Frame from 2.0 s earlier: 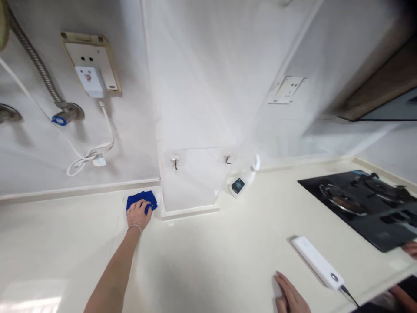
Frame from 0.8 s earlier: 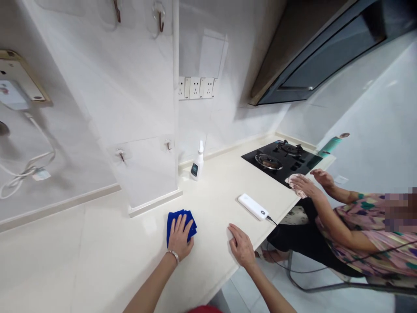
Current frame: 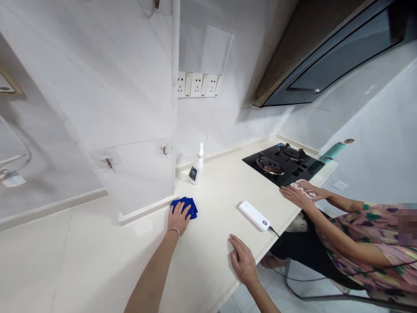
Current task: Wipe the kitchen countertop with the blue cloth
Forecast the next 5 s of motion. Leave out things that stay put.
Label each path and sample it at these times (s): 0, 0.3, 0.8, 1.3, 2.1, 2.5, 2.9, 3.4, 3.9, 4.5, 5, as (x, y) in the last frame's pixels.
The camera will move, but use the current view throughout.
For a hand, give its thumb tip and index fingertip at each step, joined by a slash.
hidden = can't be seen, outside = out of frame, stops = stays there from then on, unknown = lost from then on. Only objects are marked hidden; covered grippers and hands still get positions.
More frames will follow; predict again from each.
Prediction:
blue cloth: (184, 208) (170, 215) (116, 239) (98, 236) (117, 225) (118, 226) (125, 245) (139, 222) (167, 209) (174, 215) (144, 229)
left hand: (188, 215)/(190, 206) (174, 222)/(176, 212) (122, 244)/(122, 233) (96, 239)/(88, 238) (122, 229)/(120, 221) (125, 235)/(126, 225) (118, 237)/(115, 230) (144, 219)/(140, 212) (171, 205)/(169, 200) (173, 206)/(172, 198) (137, 221)/(136, 212)

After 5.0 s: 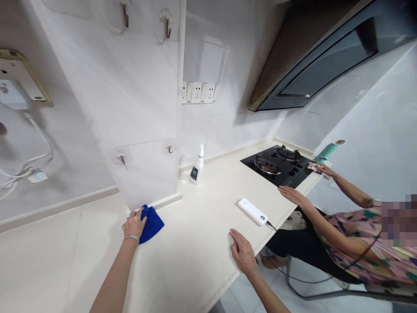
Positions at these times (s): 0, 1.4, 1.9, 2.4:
blue cloth: (150, 223) (128, 230) (127, 218) (125, 218)
left hand: (144, 216)/(143, 208) (123, 207)/(123, 207) (123, 197)/(122, 198) (122, 197)/(120, 196)

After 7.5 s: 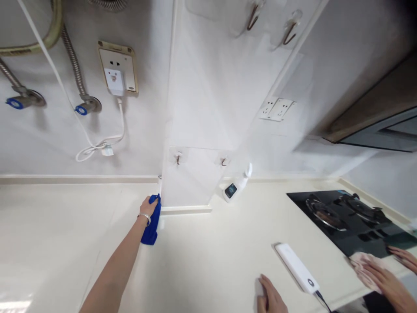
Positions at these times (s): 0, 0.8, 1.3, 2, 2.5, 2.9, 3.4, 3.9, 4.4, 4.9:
blue cloth: (152, 223) (156, 231) (159, 230) (152, 229) (160, 229) (170, 227) (167, 227) (182, 260) (190, 271) (193, 245)
left hand: (157, 198)/(156, 200) (163, 208)/(154, 207) (170, 207)/(156, 204) (160, 207)/(155, 203) (172, 208)/(155, 202) (179, 206)/(157, 199) (170, 207)/(155, 204) (178, 234)/(177, 236) (185, 244)/(185, 239) (161, 225)/(158, 215)

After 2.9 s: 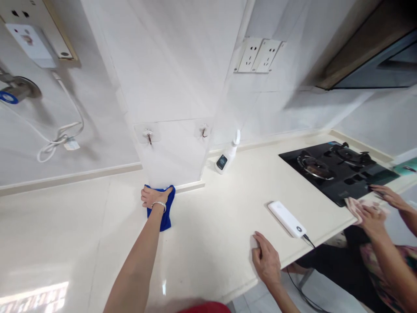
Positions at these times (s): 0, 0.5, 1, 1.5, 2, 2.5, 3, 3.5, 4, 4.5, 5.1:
blue cloth: (164, 209) (162, 209) (179, 235) (187, 243) (186, 222) (199, 199) (201, 202) (191, 202) (193, 203) (199, 199) (203, 196)
left hand: (169, 188)/(146, 186) (161, 191)/(145, 191) (171, 215)/(171, 215) (178, 222)/(179, 217) (153, 209)/(149, 201) (160, 205)/(145, 192) (162, 205)/(146, 192) (162, 203)/(146, 190) (163, 200)/(146, 188) stops
right hand: (258, 248)/(255, 236) (258, 249)/(254, 236) (227, 244)/(226, 232) (193, 235)/(195, 230) (200, 210)/(199, 212) (206, 178)/(207, 177) (195, 187)/(195, 185) (174, 193)/(174, 192) (200, 187)/(198, 183) (205, 176)/(203, 174) (202, 169)/(199, 165)

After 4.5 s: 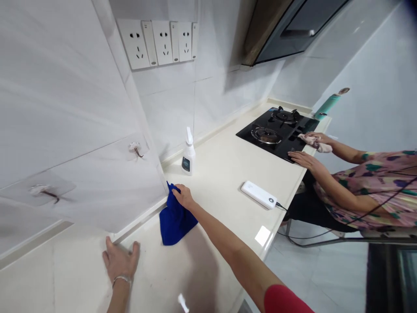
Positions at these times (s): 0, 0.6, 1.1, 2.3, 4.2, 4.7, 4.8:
blue cloth: (175, 217) (179, 211) (179, 211) (182, 287) (116, 252) (110, 238) (112, 243)
left hand: (134, 239)/(106, 238) (134, 240)/(106, 239) (132, 242)/(104, 240) (170, 272)/(185, 258) (105, 222)/(105, 222) (99, 214)/(98, 210) (101, 218)/(100, 214)
right hand: (173, 189)/(171, 187) (167, 183)/(164, 179) (170, 188)/(166, 184) (184, 312)/(181, 292) unknown

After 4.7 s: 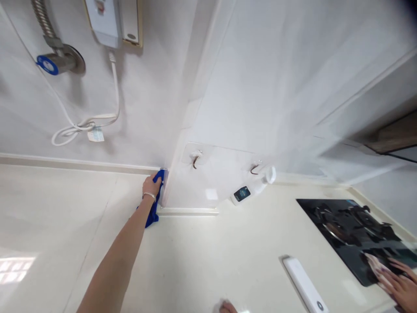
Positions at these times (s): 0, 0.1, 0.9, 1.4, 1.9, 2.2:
blue cloth: (154, 202) (153, 206) (150, 257) (153, 257) (150, 260) (155, 253)
left hand: (160, 178)/(158, 174) (159, 182)/(158, 178) (166, 227)/(169, 219) (152, 218)/(148, 208) (157, 221)/(157, 206) (177, 228)/(178, 213)

